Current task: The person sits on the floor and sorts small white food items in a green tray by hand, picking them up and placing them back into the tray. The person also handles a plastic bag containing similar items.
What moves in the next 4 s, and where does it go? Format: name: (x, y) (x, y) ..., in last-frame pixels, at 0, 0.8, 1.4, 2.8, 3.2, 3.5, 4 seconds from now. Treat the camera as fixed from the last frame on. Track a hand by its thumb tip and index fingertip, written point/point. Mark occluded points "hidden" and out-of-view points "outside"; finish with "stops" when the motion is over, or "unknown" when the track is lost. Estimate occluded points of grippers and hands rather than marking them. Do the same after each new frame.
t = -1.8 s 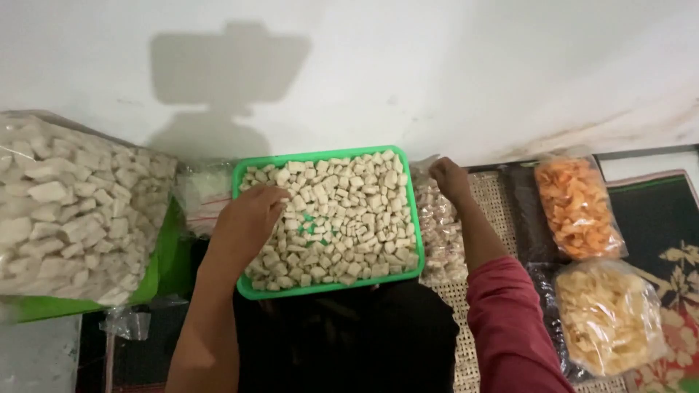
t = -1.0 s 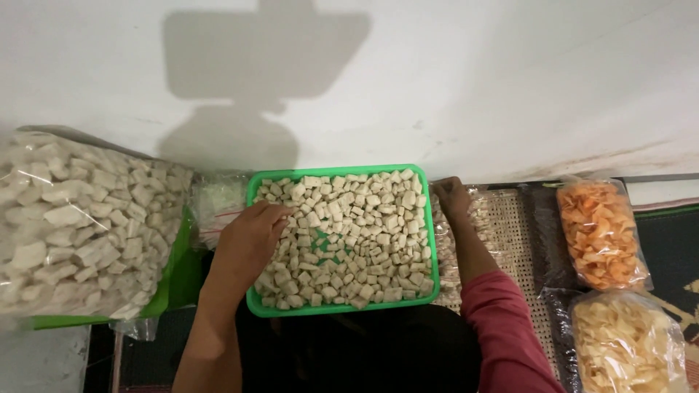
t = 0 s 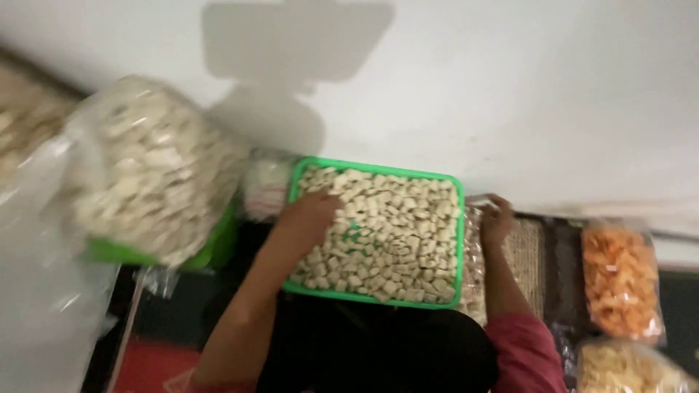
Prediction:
small clear zip bag with red seal line: hidden hidden hidden (282, 180) (283, 170) (335, 194) (378, 232)
left hand: (331, 206)/(337, 207) (363, 227)/(357, 232) (345, 212)/(347, 220) (350, 207)/(355, 215) (351, 204)/(358, 197) (336, 201)/(340, 171) (364, 232)/(365, 230)
right hand: (492, 204)/(494, 194) (277, 194)/(275, 176) (268, 193)/(277, 176) (279, 173)/(283, 173) (280, 163)/(280, 160) (327, 195)/(327, 193) (389, 215)/(388, 205)

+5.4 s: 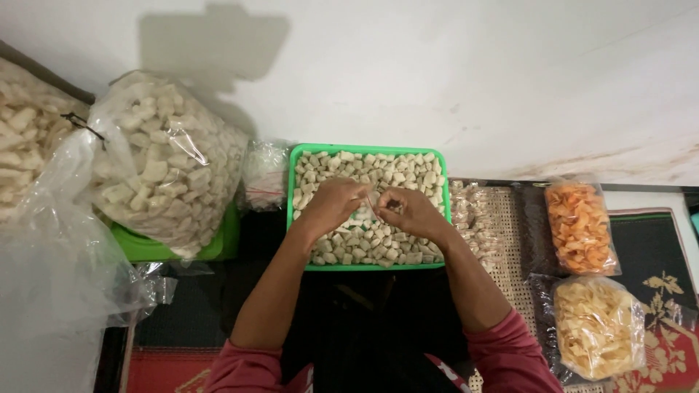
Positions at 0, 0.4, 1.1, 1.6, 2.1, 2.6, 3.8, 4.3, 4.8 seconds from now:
small clear zip bag with red seal line: (368, 210) (371, 209) (363, 211) (371, 206) (378, 194) (383, 192) (370, 214) (367, 201) (370, 202)
left hand: (362, 199)/(371, 182) (370, 209)/(365, 204) (368, 219)/(357, 211) (360, 208)/(362, 203) (355, 207)/(359, 212) (371, 199)/(367, 199) (359, 212)/(362, 209) (352, 194)/(354, 195) (348, 195)/(357, 193)
right hand: (376, 213)/(380, 213) (384, 198)/(382, 186) (379, 214)/(372, 207) (389, 203)/(387, 198) (397, 195)/(401, 189) (401, 189)/(405, 185) (381, 209)/(377, 204) (412, 203)/(405, 186) (389, 202)/(386, 188)

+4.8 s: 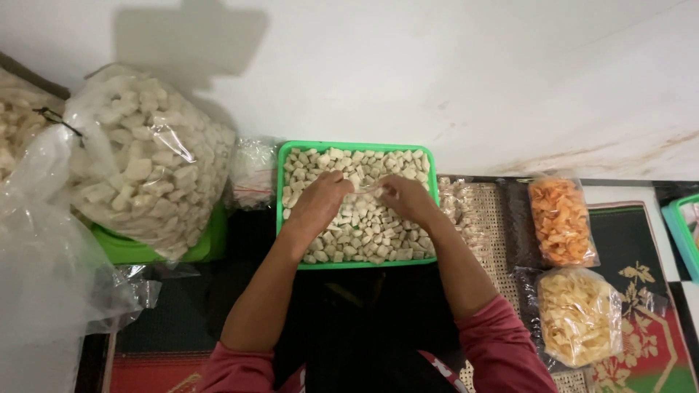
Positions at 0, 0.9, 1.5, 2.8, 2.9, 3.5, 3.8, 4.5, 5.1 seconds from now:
left hand: (340, 192)/(349, 190) (347, 195)/(354, 195) (359, 197)/(359, 200) (347, 186)/(347, 188) (348, 187)/(350, 189) (350, 189)/(354, 190) (351, 188)/(357, 188) (364, 198)/(364, 200) (354, 182)/(352, 185)
right hand: (380, 199)/(377, 185) (369, 191)/(368, 186) (377, 208)/(364, 202) (399, 176)/(397, 169) (393, 175)/(389, 165) (369, 188)/(367, 182) (370, 195)/(369, 183) (373, 203)/(359, 202) (417, 176)/(417, 157)

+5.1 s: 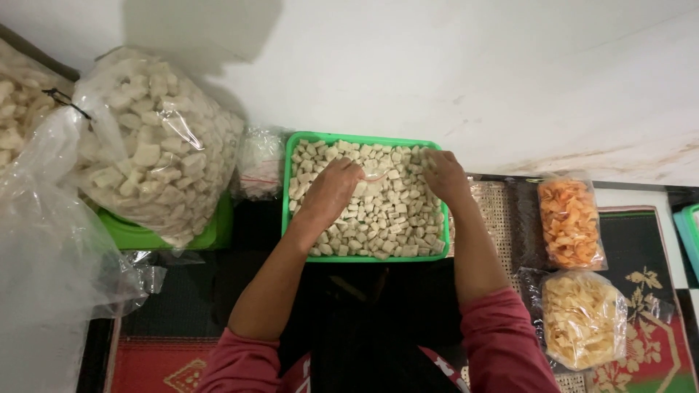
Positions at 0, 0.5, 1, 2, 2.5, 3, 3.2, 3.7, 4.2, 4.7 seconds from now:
small clear zip bag with red seal line: (371, 182) (370, 184) (367, 183) (372, 195) (374, 186) (370, 182) (369, 181) (374, 196) (372, 203) (369, 193)
left hand: (361, 176)/(359, 179) (358, 178)/(358, 182) (355, 179)/(358, 179) (363, 183)/(368, 184) (363, 180)/(363, 184) (361, 172)/(360, 177) (360, 172)/(359, 177) (362, 180)/(365, 185) (362, 186)/(363, 195) (356, 178)/(355, 191)
right hand: (425, 171)/(425, 152) (419, 177)/(418, 161) (402, 178)/(396, 165) (384, 183)/(377, 182) (422, 165)/(406, 157) (383, 200)/(384, 192) (384, 198)/(384, 190) (380, 184)/(383, 168) (389, 187)/(375, 192) (422, 160)/(414, 158)

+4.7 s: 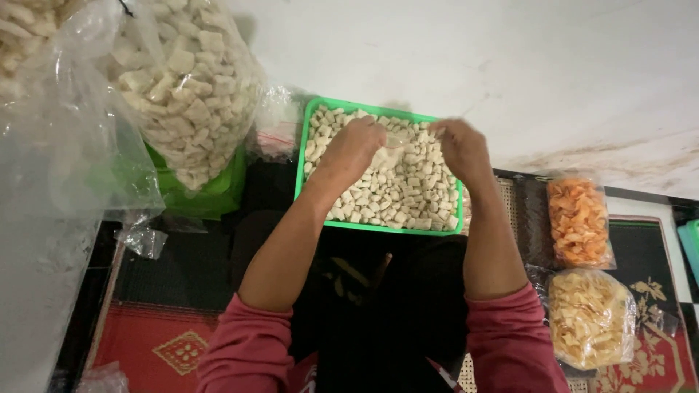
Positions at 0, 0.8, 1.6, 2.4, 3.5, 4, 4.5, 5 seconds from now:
left hand: (377, 138)/(375, 151) (372, 142)/(369, 150) (379, 148)/(374, 157) (374, 144)/(369, 149) (373, 140)/(367, 148) (383, 137)/(383, 142) (385, 148)/(386, 135) (381, 144)/(374, 144)
right hand: (441, 132)/(432, 131) (408, 171)/(411, 164) (396, 148)/(398, 145) (429, 150)/(428, 145) (416, 142)/(419, 133) (392, 143)/(390, 136) (409, 151)/(386, 151) (433, 156)/(431, 154)

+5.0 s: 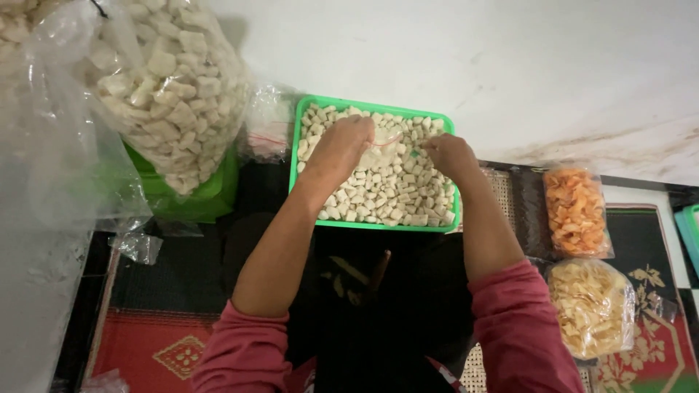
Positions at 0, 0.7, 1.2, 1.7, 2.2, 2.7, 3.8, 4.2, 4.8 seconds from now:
left hand: (373, 140)/(367, 141) (366, 143)/(360, 149) (373, 145)/(372, 149) (370, 151)/(372, 145) (375, 151)/(374, 152) (373, 148)/(365, 146) (364, 143)/(359, 150) (363, 145)/(358, 150) (371, 151)/(371, 155)
right hand: (428, 150)/(425, 148) (411, 162)/(409, 162) (394, 137)/(394, 128) (389, 145)/(383, 142) (401, 150)/(373, 149) (418, 150)/(414, 149) (409, 158)/(411, 155) (408, 157)/(409, 155) (388, 142)/(383, 135)

